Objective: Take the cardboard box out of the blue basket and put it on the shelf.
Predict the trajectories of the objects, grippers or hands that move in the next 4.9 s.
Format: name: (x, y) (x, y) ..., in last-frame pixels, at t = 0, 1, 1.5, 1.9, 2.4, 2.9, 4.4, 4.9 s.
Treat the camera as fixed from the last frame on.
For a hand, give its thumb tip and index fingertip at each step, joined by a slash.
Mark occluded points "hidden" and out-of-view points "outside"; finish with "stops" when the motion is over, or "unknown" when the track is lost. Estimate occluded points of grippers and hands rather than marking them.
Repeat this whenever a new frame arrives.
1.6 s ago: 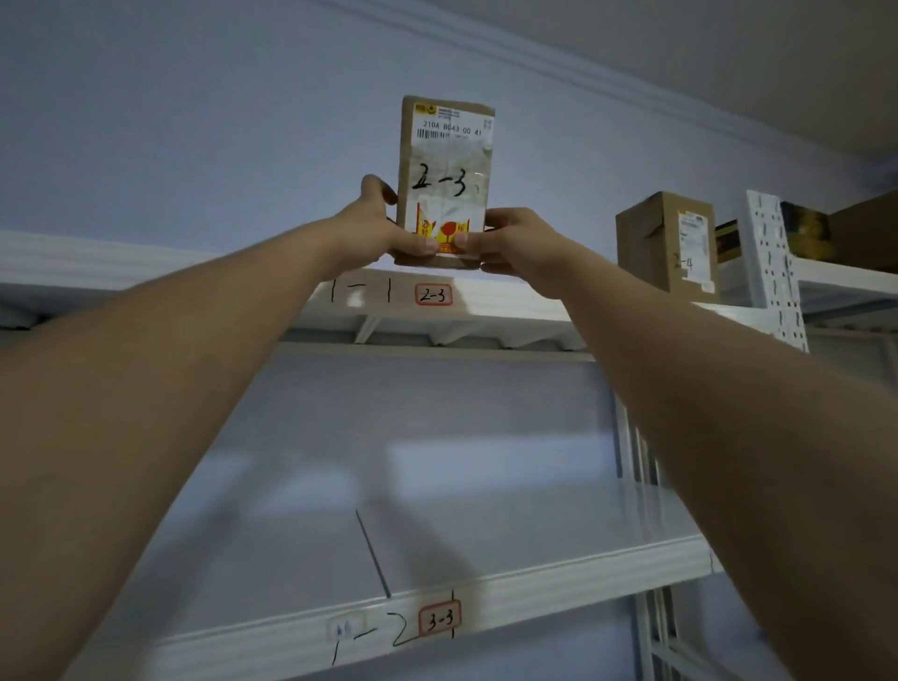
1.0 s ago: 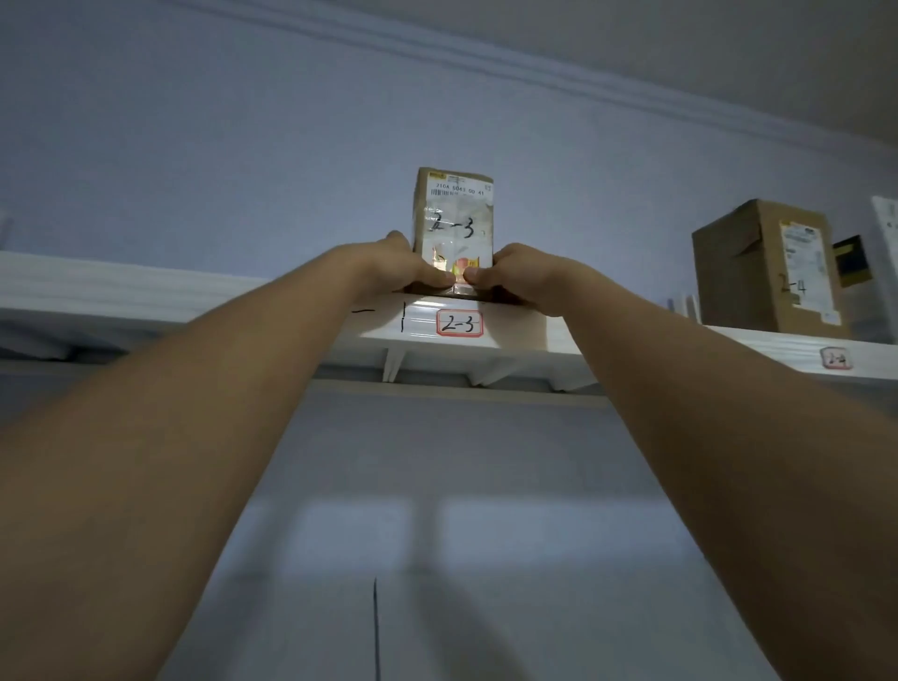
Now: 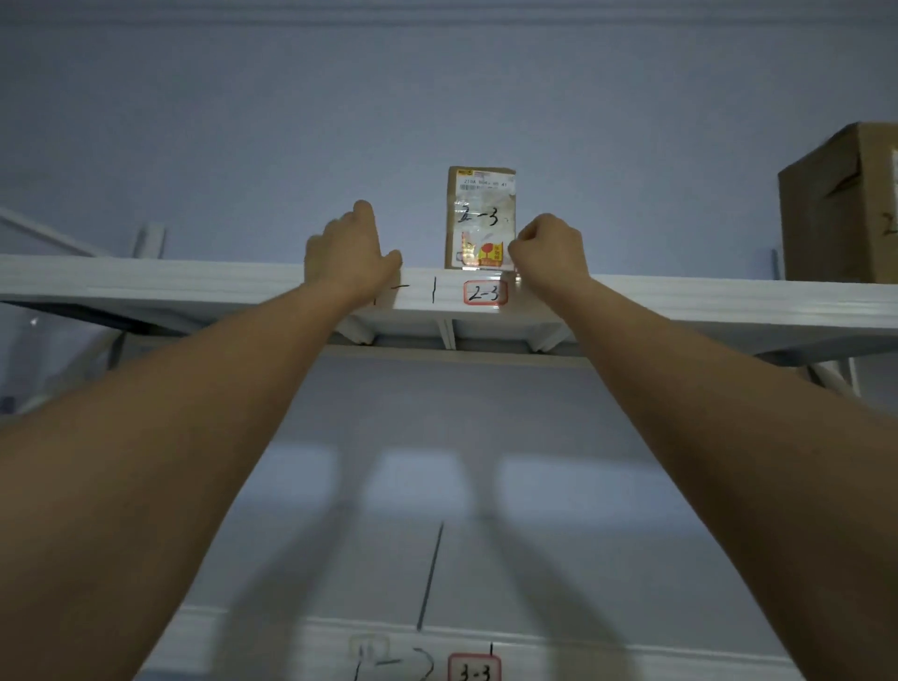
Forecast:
right hand: (523, 243)/(520, 242) outside unknown

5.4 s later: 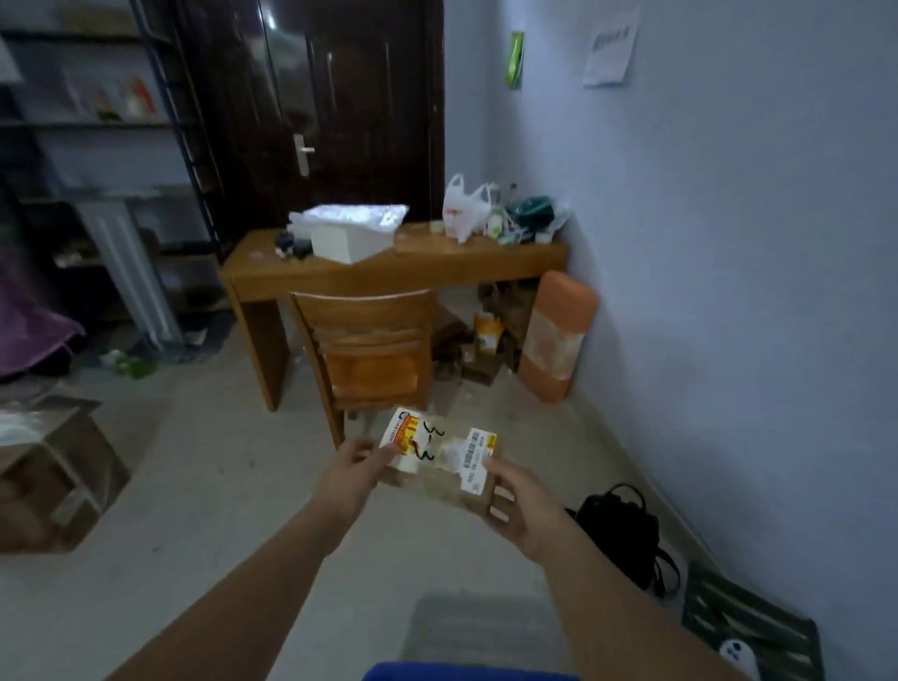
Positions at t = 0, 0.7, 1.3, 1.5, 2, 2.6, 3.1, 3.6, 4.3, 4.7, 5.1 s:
cardboard box marked 3-3: (439, 458) outside hidden hidden hidden hidden hidden hidden hidden hidden hidden
left hand: (395, 443)/(386, 445) outside unknown
right hand: (479, 465)/(473, 462) outside unknown

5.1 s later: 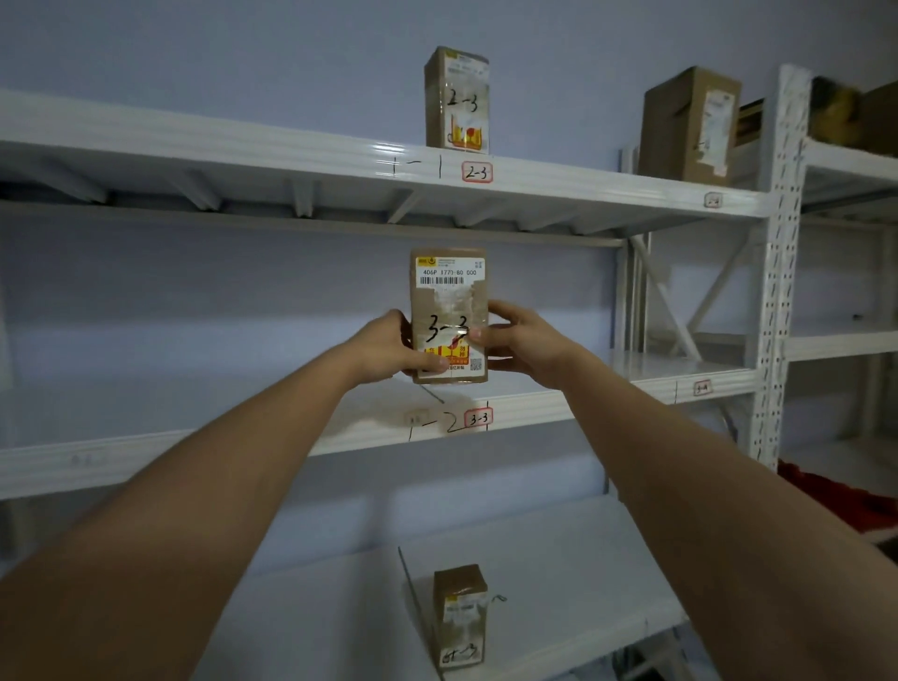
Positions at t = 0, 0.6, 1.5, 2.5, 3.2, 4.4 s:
cardboard box marked 3-3: (449, 316) (454, 351) (462, 350) (451, 355) hidden hidden
left hand: (449, 361)/(423, 333) (457, 386)/(432, 365) (459, 383)/(431, 364) (202, 526)/(174, 496) unknown
right hand: (470, 335)/(465, 307) (467, 369)/(462, 350) (469, 362)/(461, 344) (393, 420)/(390, 426) unknown

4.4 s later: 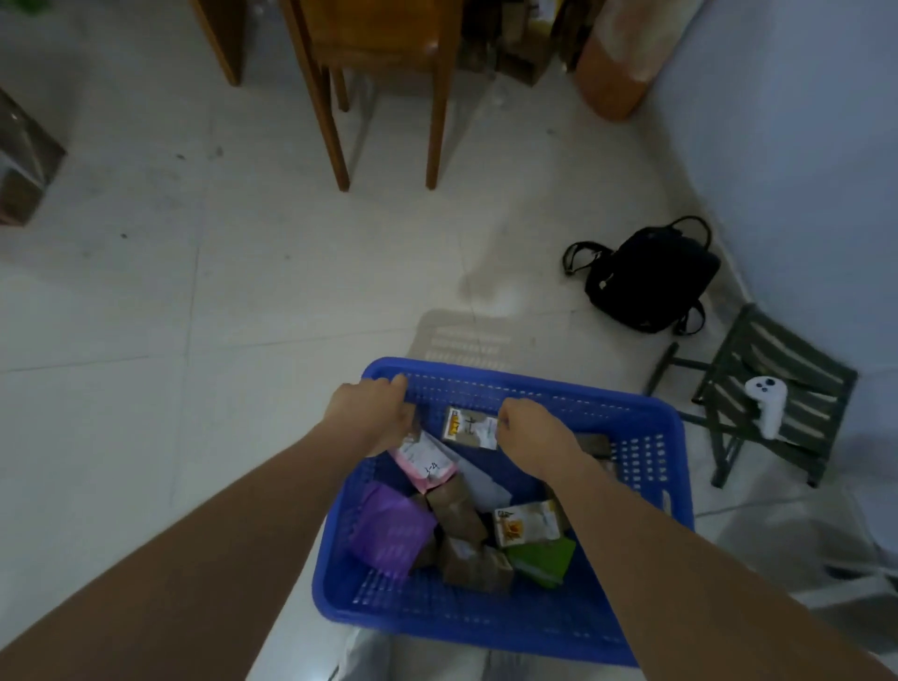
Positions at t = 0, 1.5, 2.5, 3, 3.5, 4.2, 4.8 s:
cardboard box marked 2-3 with white label: (411, 420) (467, 405) hidden hidden hidden hidden hidden
left hand: (410, 407)/(395, 386) (448, 410)/(438, 409) unknown

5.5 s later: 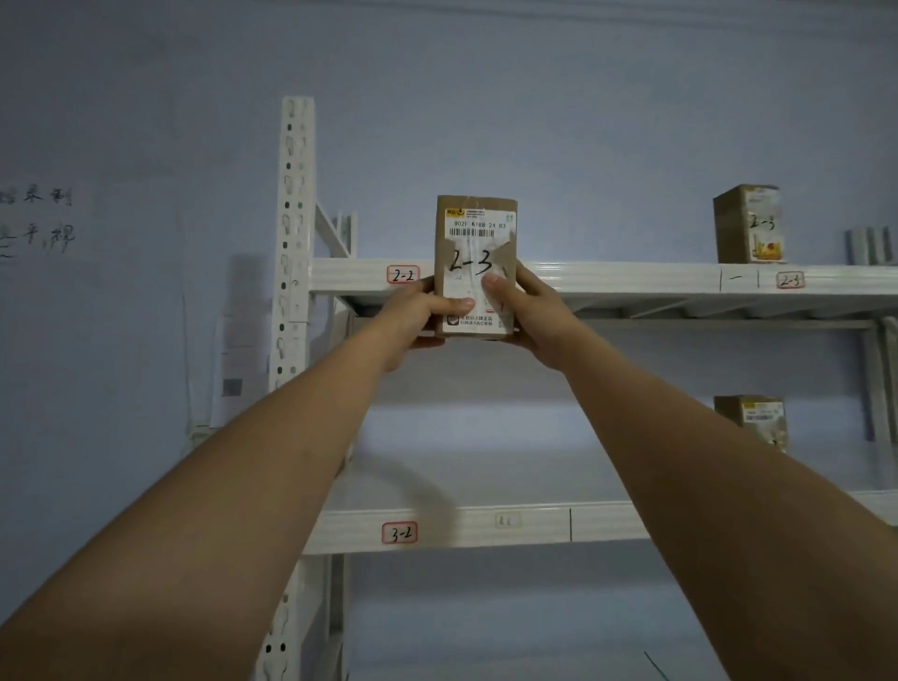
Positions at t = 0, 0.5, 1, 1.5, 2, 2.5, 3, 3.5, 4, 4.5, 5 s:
cardboard box marked 2-3 with white label: (476, 267) (692, 218) (741, 202) (722, 221) (706, 227) (712, 227) (725, 231) hidden hidden hidden hidden
left hand: (474, 307)/(468, 289) (688, 253)/(677, 241) (735, 236)/(715, 224) (720, 244)/(704, 249) (705, 250)/(656, 244) (714, 251)/(673, 242) (664, 248)/(661, 253) (393, 554)/(359, 552) unknown
right hand: (483, 278)/(482, 257) (697, 228)/(689, 214) (751, 214)/(742, 200) (722, 224)/(714, 230) (713, 249)/(708, 236) (720, 244)/(720, 232) (695, 256)/(680, 240) (398, 545)/(382, 521) outside outside unknown

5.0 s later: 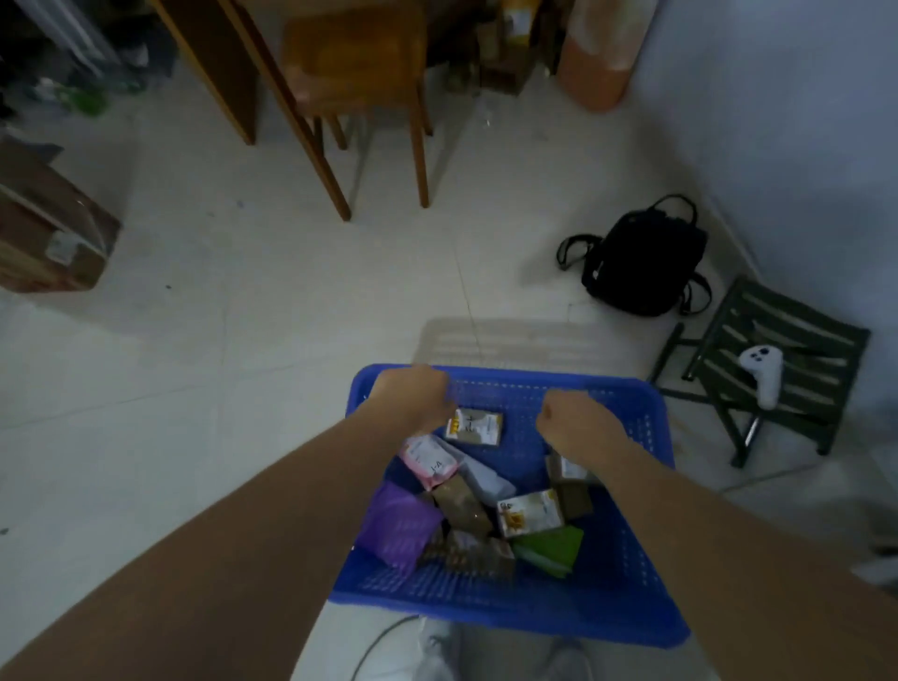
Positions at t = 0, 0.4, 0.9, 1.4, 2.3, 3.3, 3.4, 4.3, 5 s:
cardboard box marked 4-4: (529, 514) (529, 514) (530, 512) (517, 472) hidden hidden hidden hidden hidden
left hand: (448, 395)/(435, 394) (443, 459)/(433, 456) (507, 497)/(498, 495) (500, 454)/(492, 476) unknown
right hand: (548, 410)/(553, 423) (504, 471)/(505, 477) (541, 504)/(560, 495) (522, 444)/(536, 444) unknown

